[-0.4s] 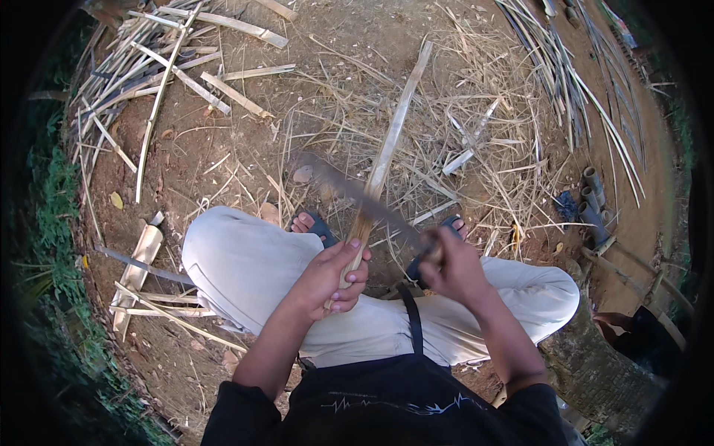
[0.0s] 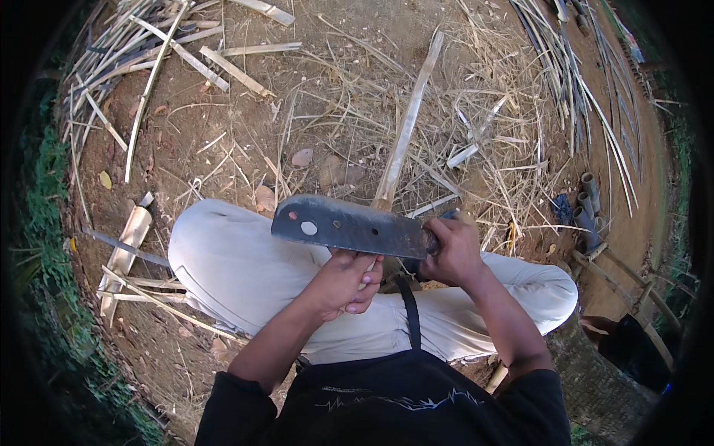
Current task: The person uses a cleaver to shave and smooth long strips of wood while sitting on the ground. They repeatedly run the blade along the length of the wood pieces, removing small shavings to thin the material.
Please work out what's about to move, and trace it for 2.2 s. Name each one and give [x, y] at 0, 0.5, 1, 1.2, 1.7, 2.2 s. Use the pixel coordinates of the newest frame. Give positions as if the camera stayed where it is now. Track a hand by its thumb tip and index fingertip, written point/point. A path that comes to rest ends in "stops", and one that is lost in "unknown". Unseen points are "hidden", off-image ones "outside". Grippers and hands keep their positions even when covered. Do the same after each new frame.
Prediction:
dark metal cleaver: [353, 227] [341, 254] [390, 175] [406, 163] [421, 144] [383, 167]
long pale bamboo strip: [396, 162] [392, 163] [402, 168] [409, 174] [412, 168] [389, 190]
left hand: [374, 247]/[378, 262] [396, 289]/[385, 274] [402, 302]/[386, 278] [401, 312]/[385, 290] [393, 325]/[375, 302] [359, 362]/[342, 341]
right hand: [426, 250]/[429, 233] [431, 261]/[434, 250] [444, 230]/[452, 219] [454, 209]/[459, 202] [458, 195]/[460, 188] [435, 204]/[441, 191]

